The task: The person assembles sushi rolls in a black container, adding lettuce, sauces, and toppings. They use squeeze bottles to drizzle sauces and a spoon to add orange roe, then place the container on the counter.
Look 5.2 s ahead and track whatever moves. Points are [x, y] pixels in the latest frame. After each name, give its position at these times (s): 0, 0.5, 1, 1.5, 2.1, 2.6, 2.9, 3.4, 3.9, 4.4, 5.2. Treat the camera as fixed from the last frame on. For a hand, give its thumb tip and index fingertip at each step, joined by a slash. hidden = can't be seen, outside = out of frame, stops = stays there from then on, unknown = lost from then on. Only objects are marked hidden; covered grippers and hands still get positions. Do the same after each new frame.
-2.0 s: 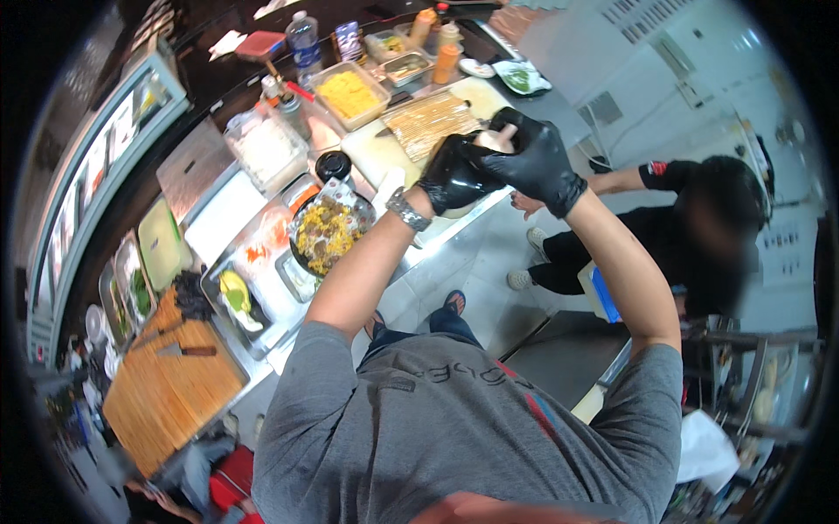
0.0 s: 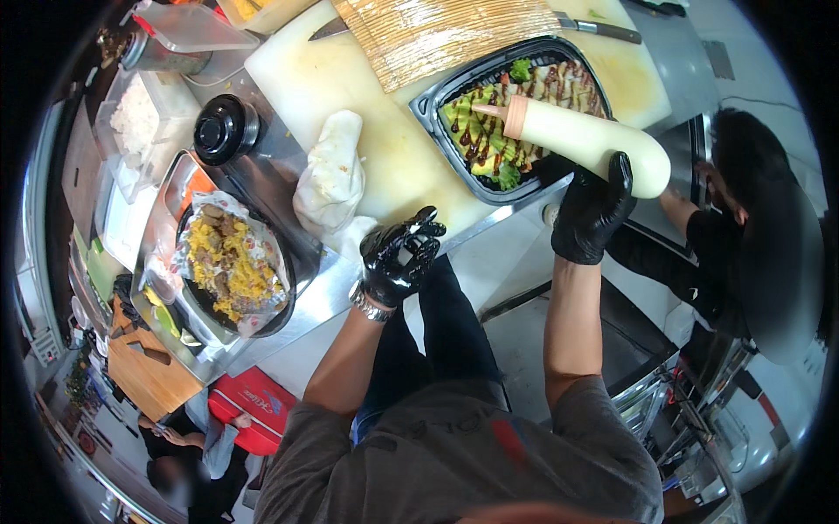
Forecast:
mayonnaise squeeze bottle: [586, 141] [584, 127] [586, 128] [575, 142] [572, 147] [577, 164] [614, 128] [617, 127] [590, 198] [615, 184] [618, 187]
right hand: [616, 160]/[626, 142] [601, 146]/[635, 128] [607, 143]/[638, 119] [591, 159]/[629, 125] [579, 160]/[634, 129] [608, 159]/[651, 137] [629, 139]/[671, 125] [639, 138]/[665, 124] [611, 216]/[641, 189] [628, 202]/[663, 185] [624, 210]/[655, 193]

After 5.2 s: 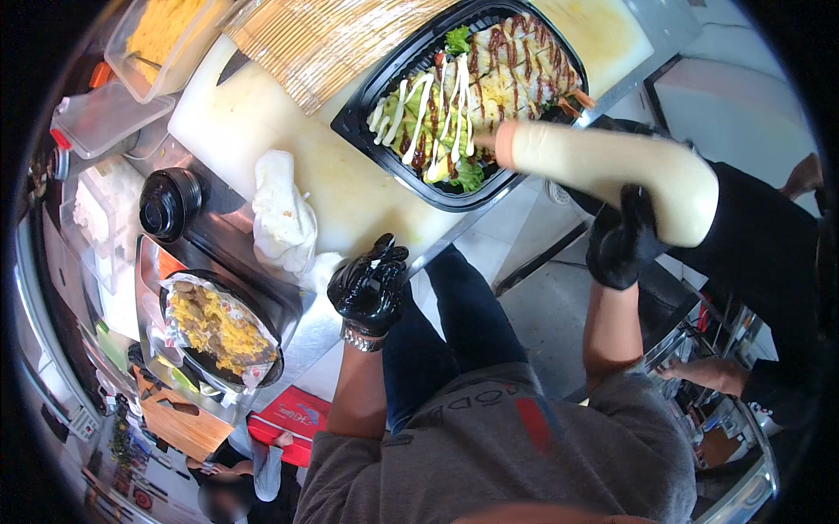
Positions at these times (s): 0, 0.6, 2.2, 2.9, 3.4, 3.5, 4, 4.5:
mayonnaise squeeze bottle: [607, 164] [611, 166] [653, 60] [653, 128] [661, 123] [669, 129] [661, 139] [536, 132]
left hand: [396, 259]/[399, 257] [385, 261]/[392, 253] [382, 253]/[388, 246] [378, 258]/[382, 246] [375, 260]/[385, 254] [373, 259]/[385, 255] [365, 260]/[365, 241] [624, 190]/[602, 104]
right hand: [617, 192]/[652, 165] [624, 193]/[659, 169] [677, 78]/[695, 68] [669, 139]/[693, 126] [690, 142]/[708, 135] [692, 147]/[711, 140] [694, 163]/[702, 150] [646, 134]/[568, 91]

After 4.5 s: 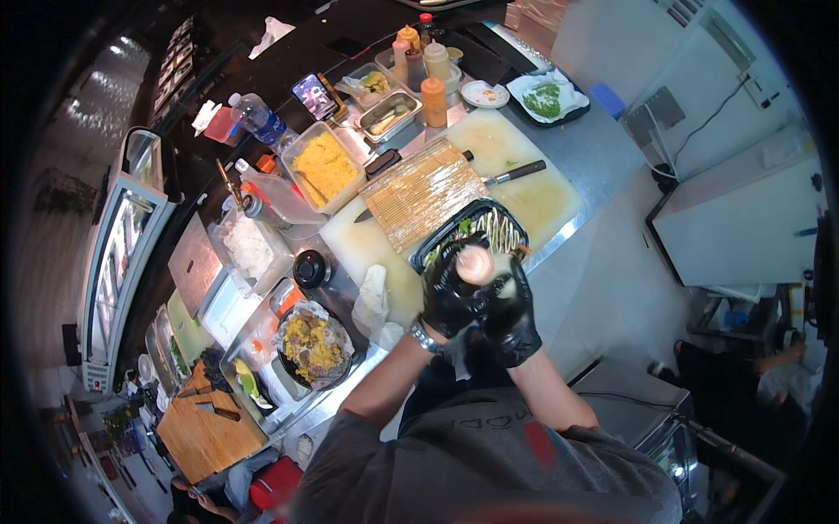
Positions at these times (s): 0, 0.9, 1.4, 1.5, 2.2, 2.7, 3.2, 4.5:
mayonnaise squeeze bottle: [481, 269] [420, 49] [418, 56] stops
white cleaning cloth: [372, 300] [372, 300] [372, 300] [372, 300] [376, 298] [421, 300] [389, 287] hidden
black plate of meat and egg on foil: [313, 346] [313, 346] [313, 346] [313, 346] [313, 346] [313, 346] [313, 346] [222, 257]
left hand: [496, 279]/[479, 252] [417, 39]/[398, 38] [383, 334]/[368, 337] [392, 336]/[386, 347] [391, 320]/[384, 320] [412, 331]/[374, 317] [395, 311]/[373, 293] [201, 306]/[194, 294]
right hand: [519, 259]/[486, 249] [628, 148]/[602, 151] [528, 167]/[511, 174] [484, 207]/[472, 214] [364, 292]/[360, 285] [405, 265]/[394, 272] [377, 275]/[373, 274] [240, 299]/[246, 296]

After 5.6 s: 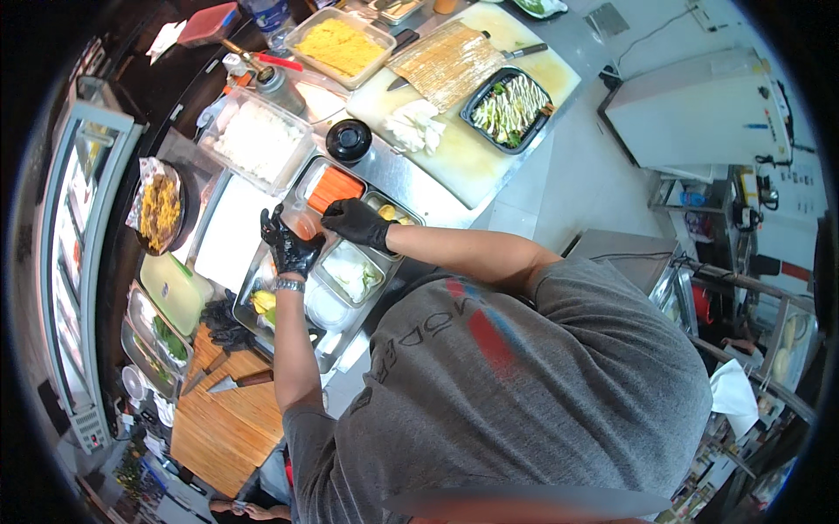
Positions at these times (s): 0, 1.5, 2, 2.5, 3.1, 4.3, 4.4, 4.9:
clear tub of orange roe: [302, 223] [337, 230] [355, 158] [424, 85] [433, 58] [510, 146] [510, 144] [550, 97]
long metal spoon: hidden hidden hidden [377, 21] outside [613, 140] [601, 99] [574, 58]
left hand: [319, 233]/[282, 205] [374, 261]/[311, 211] [392, 192]/[337, 165] [448, 130]/[395, 110] [450, 102]/[396, 84] [499, 181]/[455, 145] [497, 181]/[457, 142] [531, 138]/[499, 101]
right hand: [322, 220]/[329, 223] [348, 244]/[324, 220] [413, 105]/[409, 107] [384, 15]/[383, 17] outside [620, 138]/[610, 133] [611, 105]/[601, 95] [581, 51]/[569, 43]

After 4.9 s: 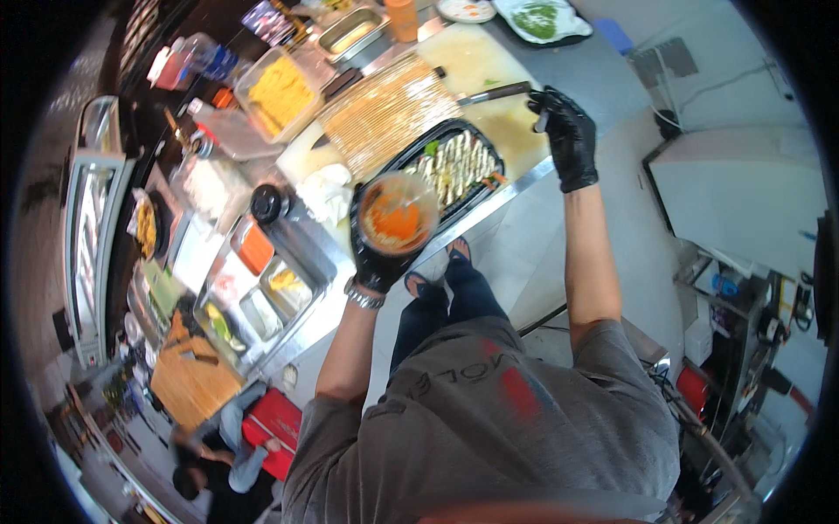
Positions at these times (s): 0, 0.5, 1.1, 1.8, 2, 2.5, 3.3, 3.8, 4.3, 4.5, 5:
clear tub of orange roe: [397, 214] [436, 215] [386, 241] [385, 234] [386, 231] [377, 229] [380, 232] [374, 228] [370, 227] [370, 227] [378, 226]
long metal spoon: [543, 115] [533, 193] [441, 245] [428, 246] [424, 241] [464, 242] [417, 252] [405, 238] [452, 241] [450, 234] [411, 235]
left hand: [429, 234]/[386, 190] [459, 226]/[422, 189] [399, 244]/[367, 219] [407, 243]/[368, 222] [406, 242]/[366, 215] [399, 235]/[350, 214] [404, 238]/[357, 221] [394, 233]/[350, 215] [394, 232]/[345, 215] [394, 230]/[345, 213] [400, 236]/[353, 213]
right hand: [554, 105]/[542, 91] [534, 192]/[519, 180] [423, 250]/[423, 235] [416, 250]/[412, 240] [419, 245]/[413, 238] [450, 232]/[450, 223] [400, 255]/[397, 243] [411, 238]/[401, 233] [433, 225]/[432, 218] [438, 226]/[438, 216] [391, 245]/[390, 230]

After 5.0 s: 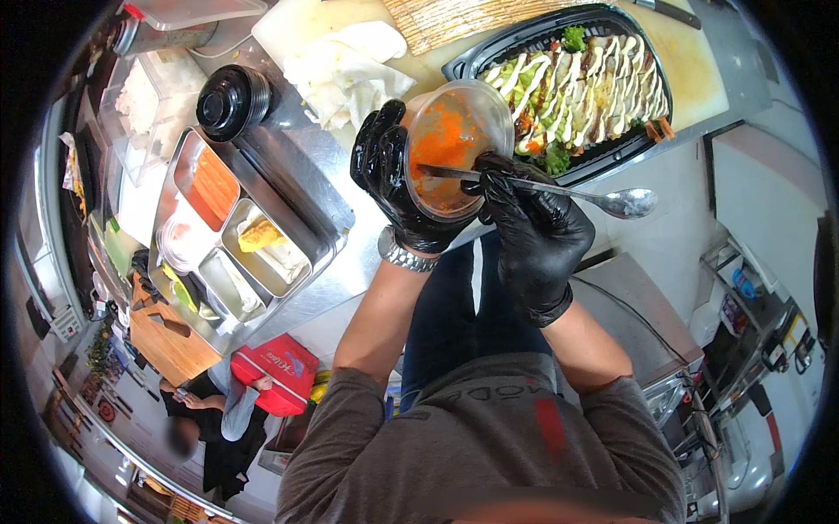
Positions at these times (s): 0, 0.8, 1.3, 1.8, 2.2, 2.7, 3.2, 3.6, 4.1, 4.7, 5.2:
clear tub of orange roe: [455, 148] [435, 139] [440, 139] [451, 146] [425, 140] [435, 137] [450, 141] [435, 135] [438, 132] [467, 139] [475, 138]
long metal spoon: [535, 186] [610, 174] [615, 174] [522, 170] [588, 139] [599, 172] [523, 150] [549, 131] [593, 173] [570, 157] [543, 147]
left hand: [492, 174]/[405, 115] [479, 153]/[384, 107] [481, 150]/[391, 105] [489, 165]/[401, 116] [473, 154]/[377, 112] [478, 149]/[383, 106] [496, 167]/[401, 108] [481, 151]/[392, 103] [477, 143]/[390, 100] [511, 164]/[424, 104] [504, 160]/[423, 103]
right hand: [487, 195]/[489, 166] [578, 155]/[585, 138] [573, 162]/[580, 141] [481, 180]/[478, 151] [583, 141]/[572, 126] [565, 137]/[569, 122] [480, 159]/[480, 127] [544, 132]/[528, 130] [539, 128]/[550, 108] [517, 166]/[519, 134] [509, 173]/[504, 141]

